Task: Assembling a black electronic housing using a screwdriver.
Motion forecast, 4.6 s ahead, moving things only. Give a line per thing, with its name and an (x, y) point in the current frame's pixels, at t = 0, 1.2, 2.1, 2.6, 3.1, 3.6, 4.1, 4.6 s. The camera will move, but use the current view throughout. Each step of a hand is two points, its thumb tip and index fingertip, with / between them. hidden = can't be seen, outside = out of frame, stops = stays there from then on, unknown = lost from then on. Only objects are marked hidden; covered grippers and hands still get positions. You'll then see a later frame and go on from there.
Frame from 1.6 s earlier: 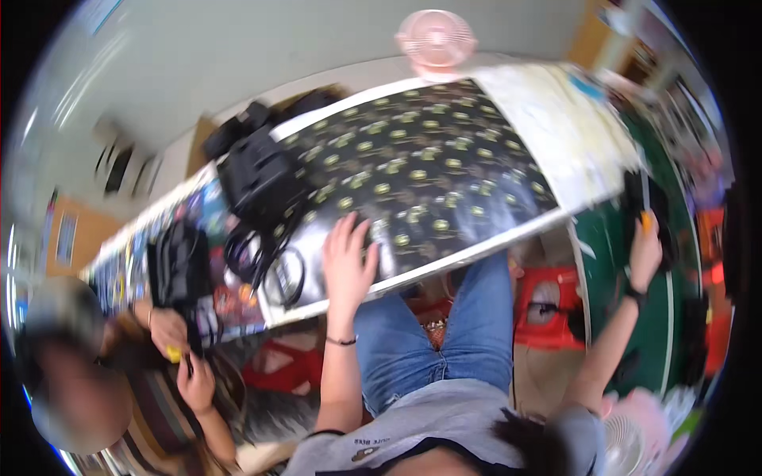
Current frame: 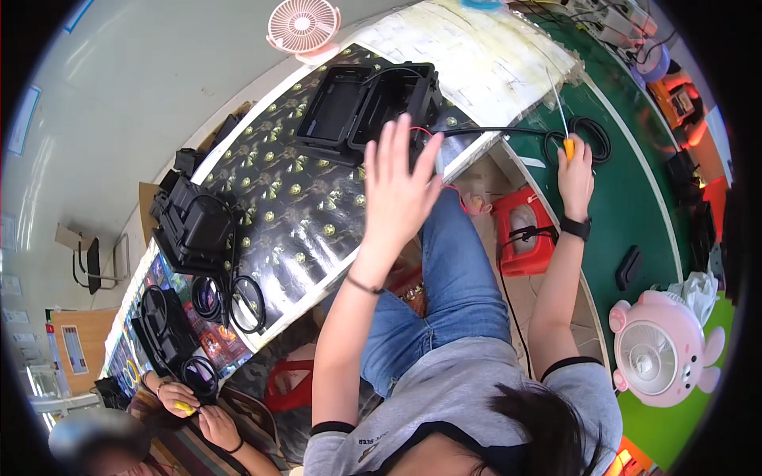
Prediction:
yellow-handled screwdriver: (568, 140) (428, 143) (386, 191) (385, 194) (389, 130) (358, 126) (363, 167) (372, 171)
black hinged electronic housing: (369, 113) (369, 113) (313, 255) (320, 251) (323, 248) (321, 245) (301, 232) (302, 238)
coiled black cable: (580, 142) (333, 157) stops
left hand: (424, 177)/(421, 138) (341, 307)/(325, 299) (267, 353)/(247, 333) (316, 299)/(302, 274) (366, 299)/(375, 257) (368, 292)/(388, 258) (360, 291)/(367, 275) (327, 299)/(311, 289)
right hand: (559, 144)/(569, 129) (400, 158)/(407, 140) (376, 221)/(371, 190) (377, 224)/(371, 192) (369, 141)/(366, 130) (346, 138)/(339, 130) (349, 185)/(342, 171) (357, 189)/(354, 170)

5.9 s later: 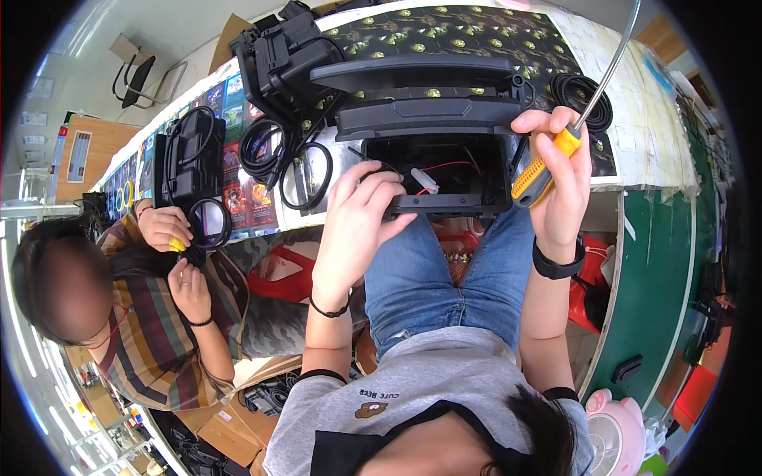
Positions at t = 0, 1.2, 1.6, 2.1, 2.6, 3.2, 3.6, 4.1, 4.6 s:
yellow-handled screwdriver: (569, 138) (559, 135) (530, 146) (520, 154) (517, 171) (535, 88) (443, 82) (421, 34) (411, 37)
black hinged electronic housing: (431, 137) (425, 140) (418, 140) (417, 142) (417, 139) (418, 141) (403, 134) (413, 105) (410, 106)
left hand: (406, 216)/(404, 187) (415, 204)/(373, 170) (401, 180)/(350, 164) (394, 180)/(361, 164) (394, 180)/(357, 165) (393, 177)/(356, 169) (375, 138)/(353, 111) (388, 81)/(380, 47) (414, 91)/(390, 41)
right hand: (545, 139)/(552, 121) (531, 139)/(541, 123) (504, 144)/(512, 137) (494, 150)/(503, 145) (496, 170)/(500, 163) (501, 87)/(505, 72) (458, 89)/(449, 65) (436, 45)/(429, 30) (429, 46)/(419, 29)

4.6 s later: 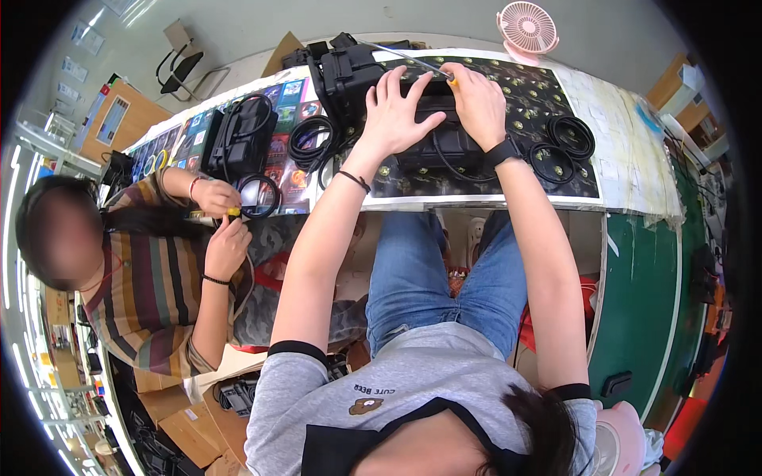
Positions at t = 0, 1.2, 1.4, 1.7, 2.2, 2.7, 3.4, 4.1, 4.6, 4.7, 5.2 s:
yellow-handled screwdriver: (443, 74) (437, 163) (436, 161) (434, 138) (439, 167) (442, 183) (569, 163) (681, 245) (697, 282) (700, 283) (672, 265)
black hinged electronic housing: (435, 125) (432, 121) (430, 119) (425, 110) (430, 120) (436, 129) (441, 120) (424, 126) (433, 120) (437, 119) (444, 118)
black hinged electronic housing: hidden hidden hidden hidden hidden hidden (706, 218) (703, 244) (694, 250) (695, 245) (682, 269)
left hand: (439, 114)/(427, 74) (437, 155)/(440, 146) (437, 151)/(439, 139) (436, 136)/(437, 123) (440, 154)/(442, 143) (442, 170)/(444, 159) (426, 140)/(422, 112) (402, 129)/(393, 109) (410, 133)/(410, 115) (413, 131)/(415, 113) (449, 121)/(439, 92)
right hand: (455, 82)/(449, 69) (441, 147)/(451, 147) (440, 145)/(450, 144) (439, 127)/(446, 125) (444, 149)/(452, 146) (446, 163)/(453, 159) (564, 137)/(564, 143) (680, 242)/(685, 246) (699, 269)/(696, 278) (703, 269)/(698, 276) (688, 254)/(684, 254)

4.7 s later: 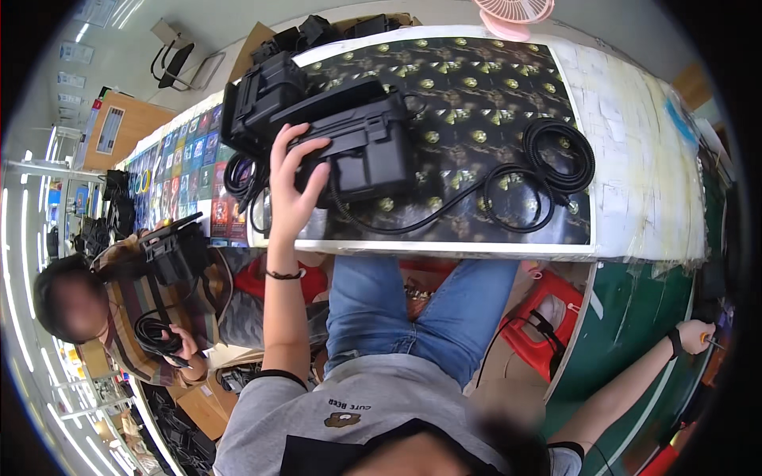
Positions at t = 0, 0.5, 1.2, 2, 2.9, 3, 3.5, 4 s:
yellow-handled screwdriver: (706, 338) (675, 326) (538, 279) (392, 259) (376, 266) (375, 265) (385, 307) (450, 158)
black hinged electronic housing: (355, 145) (353, 151) (352, 154) (351, 157) (343, 157) (343, 154) (341, 165) (343, 196)
black hinged electronic housing: (712, 292) (683, 342) (664, 331) stops
left hand: (324, 168)/(323, 145) (360, 154)/(343, 118) (361, 149)/(355, 115) (322, 137)/(327, 119) (317, 151)/(316, 129) (316, 152)/(314, 129) (303, 165)/(308, 144) (299, 208)/(306, 185)
right hand: (713, 324)/(706, 328) (697, 319)/(693, 317) (525, 266)/(547, 247) (408, 286)/(398, 261) (387, 297)/(375, 274) (383, 293)/(371, 270) (400, 342)/(385, 335) (430, 172)/(429, 149)

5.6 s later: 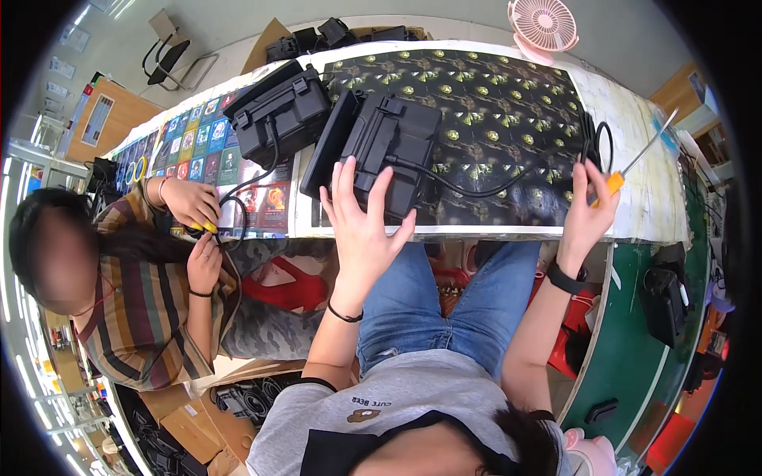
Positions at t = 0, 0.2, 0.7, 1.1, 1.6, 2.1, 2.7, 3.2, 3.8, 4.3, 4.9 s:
yellow-handled screwdriver: (619, 176) (571, 135) (540, 175) (649, 274) (669, 319) (660, 371) (604, 205) (583, 235) (547, 238) (544, 244) (544, 246)
black hinged electronic housing: (379, 152) (381, 148) (363, 153) (379, 142) (390, 99) (347, 97) (339, 102) stops
black hinged electronic housing: (667, 297) (667, 297) (667, 297) (667, 297) (666, 284) (652, 297) (501, 190) (474, 184) (477, 190) stops
coiled black cable: (593, 149) (507, 74) (346, 154) (366, 129) (398, 73) (345, 73) (339, 80) stops
coiled black cable: hidden hidden hidden hidden hidden hidden (494, 188) (449, 184) (455, 203) (471, 210) (339, 186)
left hand: (405, 213)/(385, 168) (409, 208)/(361, 168) (390, 207)/(369, 193) (412, 174)/(399, 146) (444, 117)/(444, 91) (397, 99)/(390, 75) (389, 134)/(383, 105) (445, 235)/(416, 187) (411, 236)/(392, 214) (449, 204)/(444, 170) (381, 242)/(387, 228)
right hand: (569, 171)/(580, 165) (516, 170)/(526, 146) (514, 199)/(509, 176) (645, 262)/(653, 260) (672, 304)/(670, 310) (671, 356)/(662, 344) (613, 190)/(598, 207) (578, 214)/(563, 233) (527, 243)/(535, 231) (525, 251)/(531, 239) (525, 253)/(531, 237)

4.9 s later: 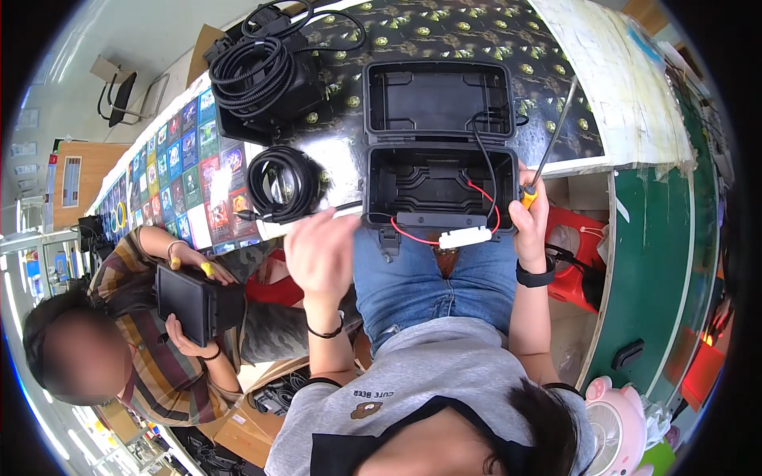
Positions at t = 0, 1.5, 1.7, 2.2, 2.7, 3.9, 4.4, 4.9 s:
yellow-handled screwdriver: (531, 190) (529, 191) (528, 192) (530, 191) (530, 192) (543, 191) (547, 96) (575, 151)
left hand: (344, 228)/(344, 213) (410, 215)/(430, 191) (432, 209)/(437, 194) (389, 239)/(391, 236) (410, 238)/(400, 214) (416, 230)/(391, 224) (419, 240)/(395, 229) (425, 226)/(391, 210)
right hand: (510, 203)/(514, 182) (509, 202)/(514, 181) (510, 206)/(510, 181) (510, 206)/(513, 186) (511, 205)/(514, 185) (529, 179)/(539, 169) (511, 95)/(532, 88) (525, 143)/(564, 139)

